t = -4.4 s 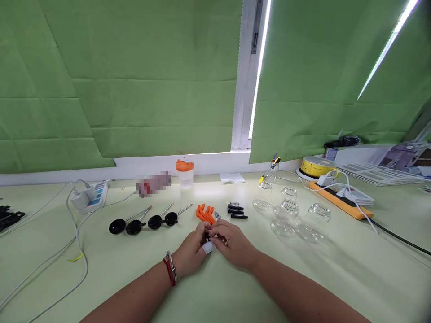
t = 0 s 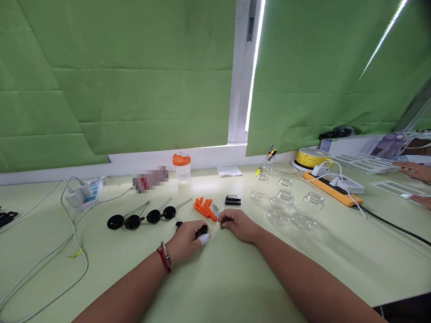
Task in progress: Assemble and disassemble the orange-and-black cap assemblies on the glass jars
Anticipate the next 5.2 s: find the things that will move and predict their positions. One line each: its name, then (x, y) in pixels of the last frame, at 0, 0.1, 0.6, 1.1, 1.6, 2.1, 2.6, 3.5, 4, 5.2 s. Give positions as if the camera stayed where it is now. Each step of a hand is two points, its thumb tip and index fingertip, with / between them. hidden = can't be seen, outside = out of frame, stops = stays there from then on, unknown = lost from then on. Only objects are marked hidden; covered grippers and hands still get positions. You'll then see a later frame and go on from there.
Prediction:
black plastic handle piece: (202, 231) (203, 230) (206, 229) (208, 230) (208, 229) (209, 229) (209, 229) (209, 229) (208, 230) (195, 238)
left hand: (207, 235)/(205, 238) (208, 236)/(206, 238) (210, 234)/(209, 235) (212, 237)/(209, 237) (211, 236)/(210, 236) (210, 237)/(209, 236) (211, 237)/(213, 234) (211, 237)/(210, 236) (211, 237)/(216, 231) (189, 229)/(197, 231)
right hand: (225, 224)/(219, 224) (225, 225)/(219, 224) (226, 224)/(219, 223) (228, 218)/(223, 214) (224, 224)/(220, 223) (222, 225)/(220, 230) (214, 224)/(209, 227) (223, 213)/(219, 209) (214, 222)/(208, 223) (239, 206)/(234, 204)

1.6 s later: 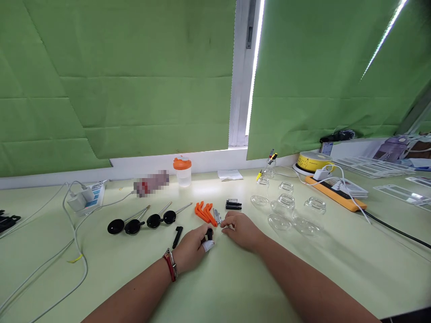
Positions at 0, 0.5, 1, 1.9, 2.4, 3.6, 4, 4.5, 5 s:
black plastic handle piece: (209, 234) (209, 234) (209, 235) (209, 234) (209, 236) (195, 244) (193, 240) (190, 236) (186, 232)
black plastic handle piece: (234, 208) (234, 208) (234, 208) (234, 208) (234, 208) (233, 208) (230, 212) (232, 219) (212, 238)
left hand: (212, 242)/(210, 242) (211, 243)/(210, 242) (212, 243)/(214, 239) (211, 243)/(210, 242) (212, 243)/(216, 236) (189, 234)/(198, 236) (184, 231)/(192, 237) (196, 231)/(203, 224) (212, 240)/(216, 238)
right hand: (224, 229)/(220, 228) (223, 230)/(221, 236) (214, 229)/(209, 232) (223, 218)/(219, 214) (214, 228)/(209, 229) (240, 211)/(235, 208) (239, 215)/(233, 213) (240, 222)/(235, 220) (223, 230)/(218, 228)

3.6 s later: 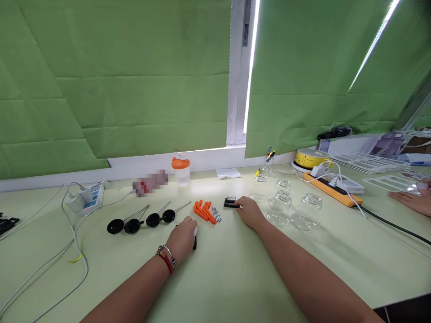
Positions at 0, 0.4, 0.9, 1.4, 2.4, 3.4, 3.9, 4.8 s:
black plastic handle piece: (195, 241) (192, 239) (189, 235) (185, 230) stops
black plastic handle piece: (232, 205) (229, 210) (230, 217) (210, 235) (204, 233) (205, 232) stops
left hand: (188, 232)/(197, 234) (183, 230)/(191, 235) (195, 230)/(202, 222) (210, 237)/(215, 236) (210, 239)/(206, 241) (210, 240)/(208, 237) (211, 240)/(210, 237) (214, 241)/(212, 241)
right hand: (239, 209)/(234, 206) (237, 213)/(232, 211) (239, 220)/(233, 218) (222, 227)/(217, 226) (230, 221)/(222, 218) (219, 234)/(211, 237) (227, 229)/(219, 228) (227, 227)/(218, 227)

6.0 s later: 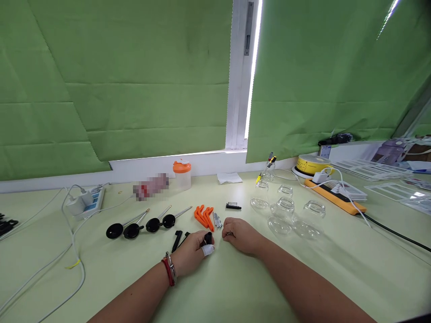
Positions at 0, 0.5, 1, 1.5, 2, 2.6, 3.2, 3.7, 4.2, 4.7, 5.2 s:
black plastic handle piece: (207, 239) (209, 239) (209, 240) (209, 239) (209, 239) (209, 239) (206, 242) (205, 251) hidden hidden hidden
black plastic handle piece: (234, 207) (234, 207) (234, 207) (234, 207) (234, 207) (234, 207) (234, 207) (234, 207) (231, 207) (234, 218) (220, 237)
left hand: (212, 248)/(211, 250) (213, 247)/(210, 250) (214, 248)/(210, 251) (214, 248)/(211, 250) (215, 249)/(212, 251) (214, 248)/(211, 251) (216, 249)/(218, 241) (209, 246)/(208, 243) (197, 243)/(205, 243) (193, 233)/(198, 238) (207, 244)/(215, 229)
right hand: (227, 237)/(224, 242) (216, 231)/(213, 235) (215, 234)/(212, 239) (216, 231)/(211, 235) (230, 229)/(223, 225) (217, 231)/(211, 229) (214, 242)/(207, 242) (214, 240)/(211, 247) (237, 215)/(231, 205) (239, 220)/(234, 219) (228, 242)/(220, 239)

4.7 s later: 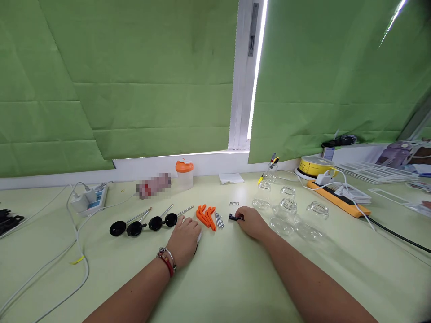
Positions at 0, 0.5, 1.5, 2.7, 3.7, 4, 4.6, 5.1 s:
black plastic handle piece: (236, 218) (223, 236) (203, 240) (205, 241) (210, 240) (209, 239) (204, 236) (217, 240)
left hand: (195, 232)/(200, 237) (209, 243)/(217, 229) (208, 241)/(209, 246) (211, 246)/(209, 248) (214, 246)/(215, 247) (214, 245)/(213, 247) (208, 242)/(208, 244) (218, 244)/(219, 246)
right hand: (241, 220)/(236, 219) (230, 242)/(222, 239) (236, 211)/(228, 213) (219, 234)/(212, 238) (228, 234)/(222, 235) stops

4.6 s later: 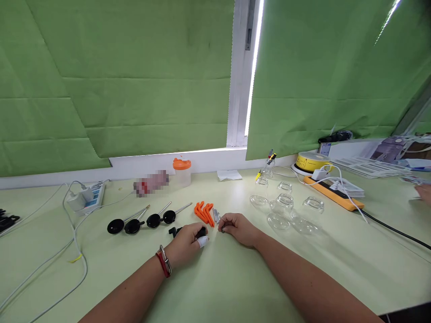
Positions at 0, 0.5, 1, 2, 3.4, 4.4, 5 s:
black plastic handle piece: (201, 232) (214, 236) (209, 232) stops
left hand: (206, 238)/(206, 240) (216, 240)/(217, 242) (213, 239)/(215, 235) (213, 240)/(215, 239) stops
right hand: (226, 230)/(220, 230) (225, 230)/(219, 229) (226, 230)/(220, 229) (225, 222)/(221, 218) (224, 230)/(222, 234) (217, 231)/(212, 233) (219, 227)/(215, 230)

